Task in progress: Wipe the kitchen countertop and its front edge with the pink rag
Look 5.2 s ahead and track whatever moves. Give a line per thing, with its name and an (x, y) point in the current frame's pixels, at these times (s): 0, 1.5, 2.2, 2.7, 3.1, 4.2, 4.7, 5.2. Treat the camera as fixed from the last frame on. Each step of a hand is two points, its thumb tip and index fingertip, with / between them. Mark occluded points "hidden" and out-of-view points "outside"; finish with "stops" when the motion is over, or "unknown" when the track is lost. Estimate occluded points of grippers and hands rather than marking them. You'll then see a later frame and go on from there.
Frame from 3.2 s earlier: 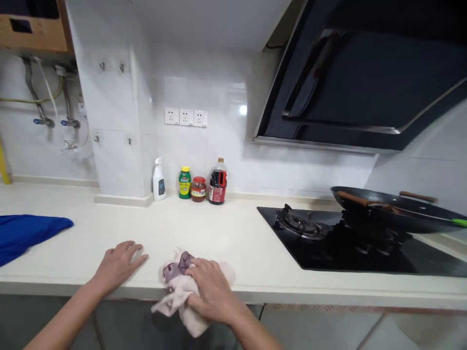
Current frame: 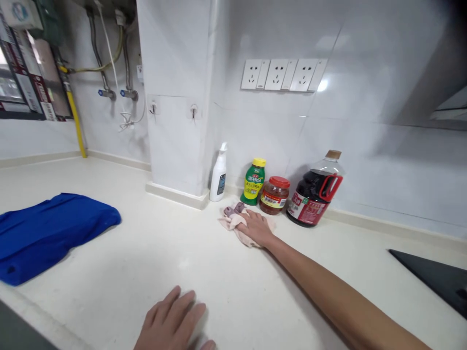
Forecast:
pink rag with purple band: (244, 224) (288, 240) (287, 264) (332, 283) outside outside hidden outside
left hand: (207, 337)/(205, 308) (191, 320)/(193, 298) (186, 309)/(187, 294) (187, 309)/(188, 296) (174, 313)/(182, 295) outside/(157, 319) (149, 345)/(160, 318) outside/(159, 324)
right hand: (237, 222)/(239, 213) (277, 237)/(274, 227) (295, 269)/(282, 253) (330, 291)/(321, 270) outside unknown

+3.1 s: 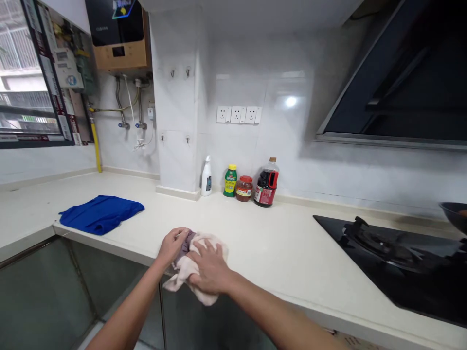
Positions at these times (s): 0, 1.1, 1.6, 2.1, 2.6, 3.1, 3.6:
pink rag with purple band: (196, 264) (359, 319) outside (362, 313) (272, 283) (319, 270) (310, 265)
left hand: (187, 230)/(189, 232) (176, 250)/(178, 246) (176, 248)/(179, 245) (178, 250)/(179, 246) (176, 252)/(178, 247) (188, 248)/(189, 244) (386, 303)/(366, 273)
right hand: (188, 281)/(186, 256) (392, 347)/(366, 330) outside (361, 316)/(363, 306) (284, 274)/(274, 266) (376, 285)/(362, 275) (397, 288)/(379, 280)

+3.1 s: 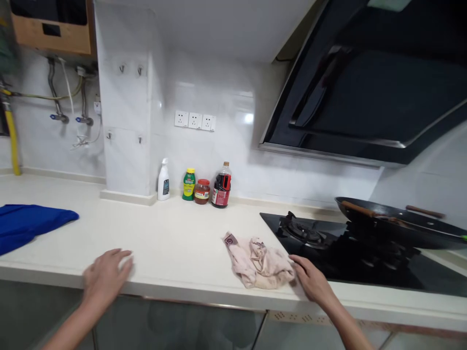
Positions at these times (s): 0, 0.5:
left hand: (128, 259)/(131, 254) (296, 279)/(286, 257)
right hand: (295, 267)/(287, 260) (306, 265)/(297, 262)

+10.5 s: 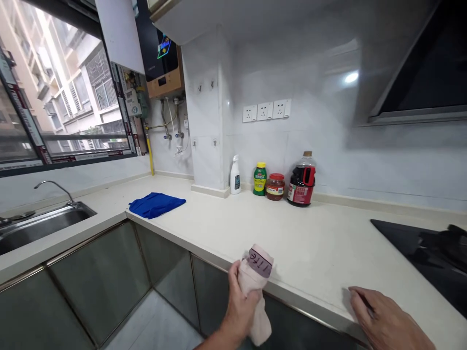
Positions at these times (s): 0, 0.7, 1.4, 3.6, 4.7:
pink rag with purple band: (255, 287) (223, 248) (310, 288) outside (339, 224)
left hand: (253, 289)/(242, 263) (219, 238)/(220, 231) (308, 302)/(300, 281) (212, 223)/(209, 225) (214, 229)/(212, 227)
right hand: (357, 308)/(343, 298) (357, 303)/(347, 295) (354, 298)/(347, 297) outside (324, 225)/(333, 217)

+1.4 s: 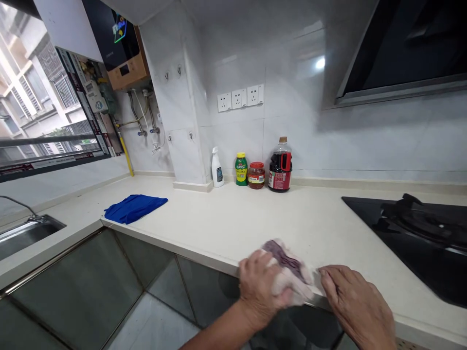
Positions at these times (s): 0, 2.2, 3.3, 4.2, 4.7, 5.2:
pink rag with purple band: (287, 273) outside (314, 206) (359, 244) (286, 245) (264, 257)
left hand: (287, 287)/(278, 269) (194, 222)/(192, 224) (196, 227)/(194, 226) (194, 225)/(193, 225) stops
right hand: (326, 277)/(321, 275) outside (300, 209)/(308, 200) (344, 246)/(349, 230) (275, 255)/(281, 234) (265, 272)/(261, 247)

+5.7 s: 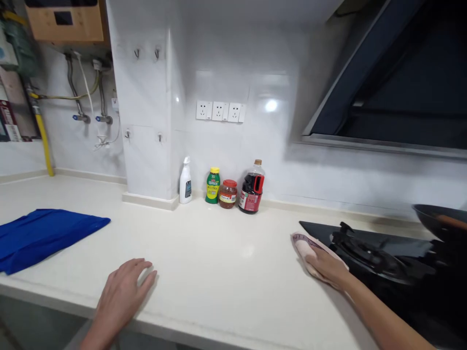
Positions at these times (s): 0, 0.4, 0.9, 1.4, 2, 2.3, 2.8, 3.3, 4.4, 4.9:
pink rag with purple band: (312, 255) (246, 228) (188, 219) (135, 264) (253, 228) (187, 237) (190, 277) (331, 279) (258, 342) outside
left hand: (150, 274)/(150, 268) (153, 278)/(152, 270) (145, 272)/(146, 263) (132, 265)/(132, 252) (142, 266)/(144, 258) (135, 266)/(138, 256) (130, 261)/(135, 256) (144, 262)/(144, 261) (147, 263)/(142, 262) (149, 259)/(142, 260)
right hand: (307, 254)/(306, 246) (241, 230)/(243, 221) (185, 224)/(187, 216) (128, 287)/(124, 270) (245, 230)/(248, 223) (182, 244)/(184, 233) (191, 292)/(188, 268) (324, 280)/(324, 269) outside outside

